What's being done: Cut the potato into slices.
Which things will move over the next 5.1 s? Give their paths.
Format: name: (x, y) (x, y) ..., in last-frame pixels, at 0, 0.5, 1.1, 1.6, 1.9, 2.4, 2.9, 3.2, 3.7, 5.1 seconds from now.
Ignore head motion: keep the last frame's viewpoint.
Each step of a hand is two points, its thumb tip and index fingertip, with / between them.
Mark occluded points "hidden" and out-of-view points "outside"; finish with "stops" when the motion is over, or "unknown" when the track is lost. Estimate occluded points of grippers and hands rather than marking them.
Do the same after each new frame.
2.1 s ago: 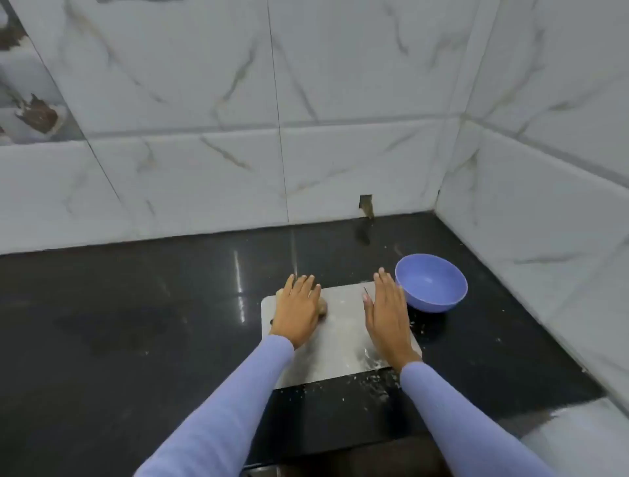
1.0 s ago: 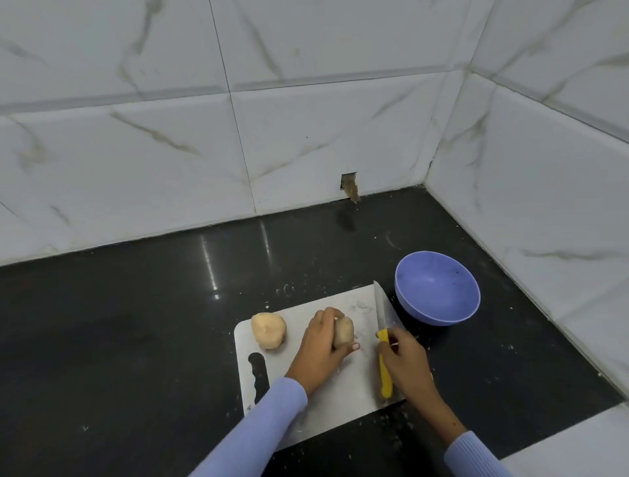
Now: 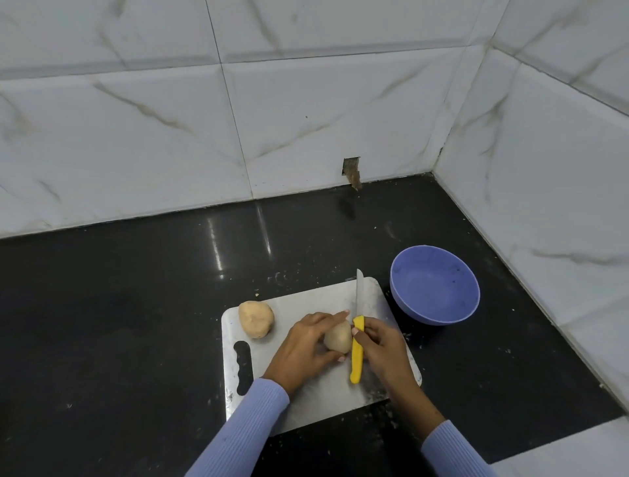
yellow-handled knife: (359, 323) (371, 327) (360, 343) (358, 339) (353, 338) (347, 338) (351, 349) (378, 367) (354, 343) (341, 331)
brownish potato: (338, 336) (337, 331) (336, 330) (338, 329) (335, 327) stops
left hand: (347, 353)/(349, 312) (348, 345)/(337, 310) (347, 345)/(333, 311) (346, 343)/(331, 309) (344, 344)/(326, 311) (340, 345)/(325, 314) (342, 344)/(325, 312) (340, 346)/(325, 315) (341, 346)/(324, 314) (337, 323)/(328, 313)
right hand: (354, 328)/(348, 328) (369, 330)/(362, 335) (363, 346)/(359, 356) (357, 342)/(362, 352) (353, 343)/(357, 351) (355, 359)/(353, 347) (358, 364)/(356, 361) (375, 369)/(382, 388) (349, 347)/(353, 352) (344, 339)/(343, 344)

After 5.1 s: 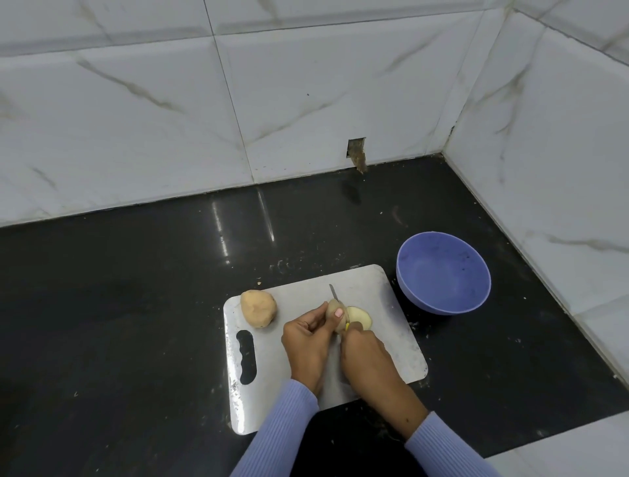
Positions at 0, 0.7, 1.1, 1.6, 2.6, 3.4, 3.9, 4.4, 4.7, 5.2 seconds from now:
yellow-handled knife: (345, 321) (353, 353) (368, 361) (366, 308) (372, 304) (350, 330) (346, 329) (347, 329) (343, 325) (342, 331)
left hand: (341, 313)/(332, 302) (338, 311)/(326, 300) (336, 313)/(329, 300) (339, 317)/(331, 302) (343, 335)/(331, 301) (341, 335)/(326, 299) (338, 338)/(325, 303) (335, 319)/(329, 306) (341, 320)/(329, 306) (341, 322)/(328, 305)
right hand: (349, 329)/(348, 334) (360, 366)/(357, 368) (366, 369)/(371, 375) (344, 332)/(358, 326) (362, 317)/(367, 321) (347, 335)/(349, 346) (340, 333)/(348, 342) (345, 332)/(350, 335) (343, 330)/(346, 333) (344, 339)/(345, 336)

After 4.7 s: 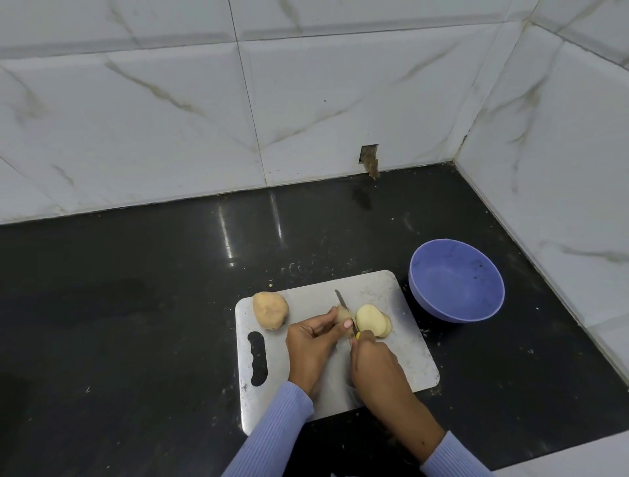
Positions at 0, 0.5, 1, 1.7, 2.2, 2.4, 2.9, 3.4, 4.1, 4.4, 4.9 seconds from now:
yellow-handled knife: (355, 329) (353, 336) (359, 352) (385, 319) (368, 302) (369, 300) (364, 331) (361, 334) (355, 333) stops
left hand: (353, 324)/(341, 310) (353, 326)/(339, 309) (354, 323)/(338, 308) (353, 325)/(340, 310) (336, 339)/(338, 302) (352, 336)/(344, 302) (356, 336)/(341, 305) (355, 336)/(342, 306) (348, 338)/(338, 306) (338, 321)/(337, 307) (354, 325)/(342, 308)
right hand: (355, 335)/(358, 337) (356, 344)/(356, 341) (361, 357)/(362, 362) (360, 343)/(380, 344) (343, 329)/(359, 324) (342, 328)/(359, 323) (361, 335)/(363, 350) (358, 336)/(359, 344) (353, 334)/(358, 342) (355, 333)/(359, 339) (352, 347)/(354, 344)

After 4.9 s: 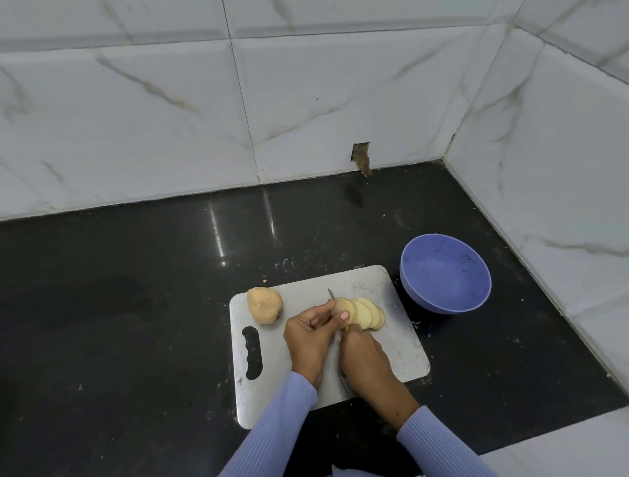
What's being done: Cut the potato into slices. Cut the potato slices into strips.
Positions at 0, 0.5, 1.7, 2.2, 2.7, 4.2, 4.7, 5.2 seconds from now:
yellow-handled knife: (345, 328) (348, 335) (362, 285) (360, 300) (357, 326) (342, 324) (345, 329) (364, 365)
left hand: (347, 317)/(335, 302) (351, 317)/(333, 298) (348, 331)/(335, 293) (348, 328)/(336, 296) (348, 327)/(334, 297) (339, 312)/(332, 303) (352, 315)/(340, 301) (347, 312)/(338, 293)
right hand: (346, 340)/(347, 337) (354, 349)/(354, 343) (340, 309)/(355, 310) (354, 306)/(362, 319) (352, 328)/(355, 336) (341, 324)/(345, 339) (345, 343)/(342, 341) (363, 370)/(368, 384)

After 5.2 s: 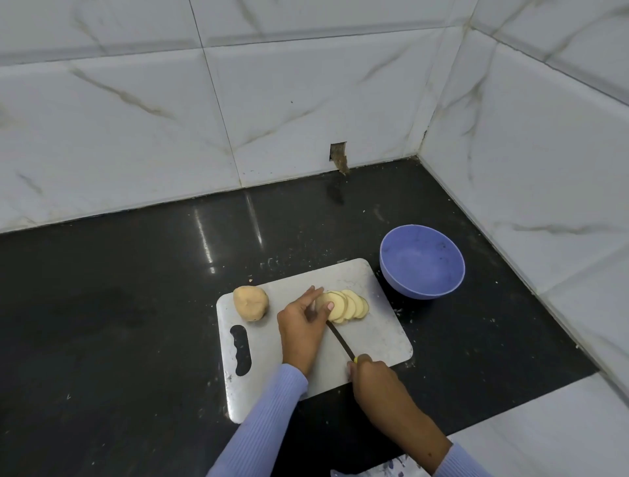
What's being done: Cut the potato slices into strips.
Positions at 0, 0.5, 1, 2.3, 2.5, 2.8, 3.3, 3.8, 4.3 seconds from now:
yellow-handled knife: (350, 353) (352, 342) (334, 341) (331, 340) (328, 338) (333, 347) (348, 359) (325, 339) (349, 362)
brownish potato: (322, 305) (310, 327) stops
left hand: (331, 303)/(322, 286) (309, 335)/(308, 319) (312, 339)/(307, 325) (311, 346)/(311, 334) (311, 347)/(311, 333) (312, 348)/(312, 334) (309, 347)/(311, 334) (309, 347)/(310, 336) (310, 349)/(306, 338)
right hand: (349, 357)/(355, 370) (350, 343)/(355, 363) (330, 340)/(335, 349) (329, 339)/(336, 354) (325, 338)/(333, 352) (329, 349)/(338, 356) (347, 360)/(357, 381) (321, 339)/(330, 350) (346, 360)/(357, 380)

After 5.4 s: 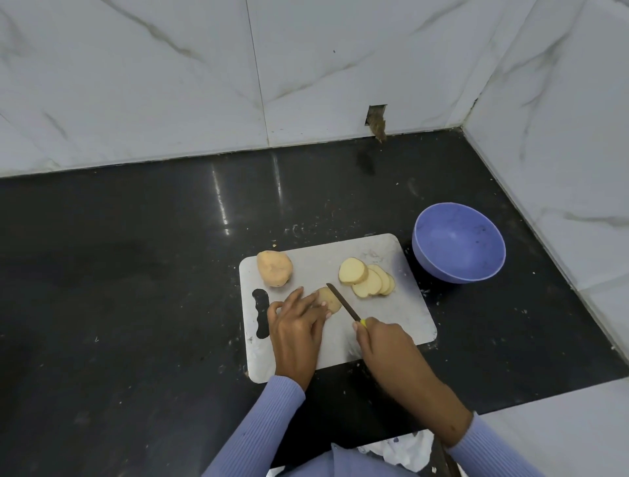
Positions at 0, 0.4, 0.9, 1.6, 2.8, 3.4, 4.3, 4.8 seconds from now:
yellow-handled knife: (357, 318) (342, 316) (370, 342) (344, 324) (345, 333) (338, 324) (368, 354) (398, 344)
left hand: (324, 312)/(324, 309) (327, 315)/(328, 313) (325, 316)/(327, 311) (325, 316)/(327, 310) (319, 312)/(319, 310) (317, 312)/(316, 306) (313, 310)/(316, 300) (316, 302)/(340, 300)
right hand: (354, 316)/(362, 337) (339, 312)/(347, 321) (367, 338)/(376, 361) (342, 326)/(351, 332) (342, 334)/(352, 339) (335, 320)/(345, 336) (365, 354)/(375, 369) (394, 348)/(407, 376)

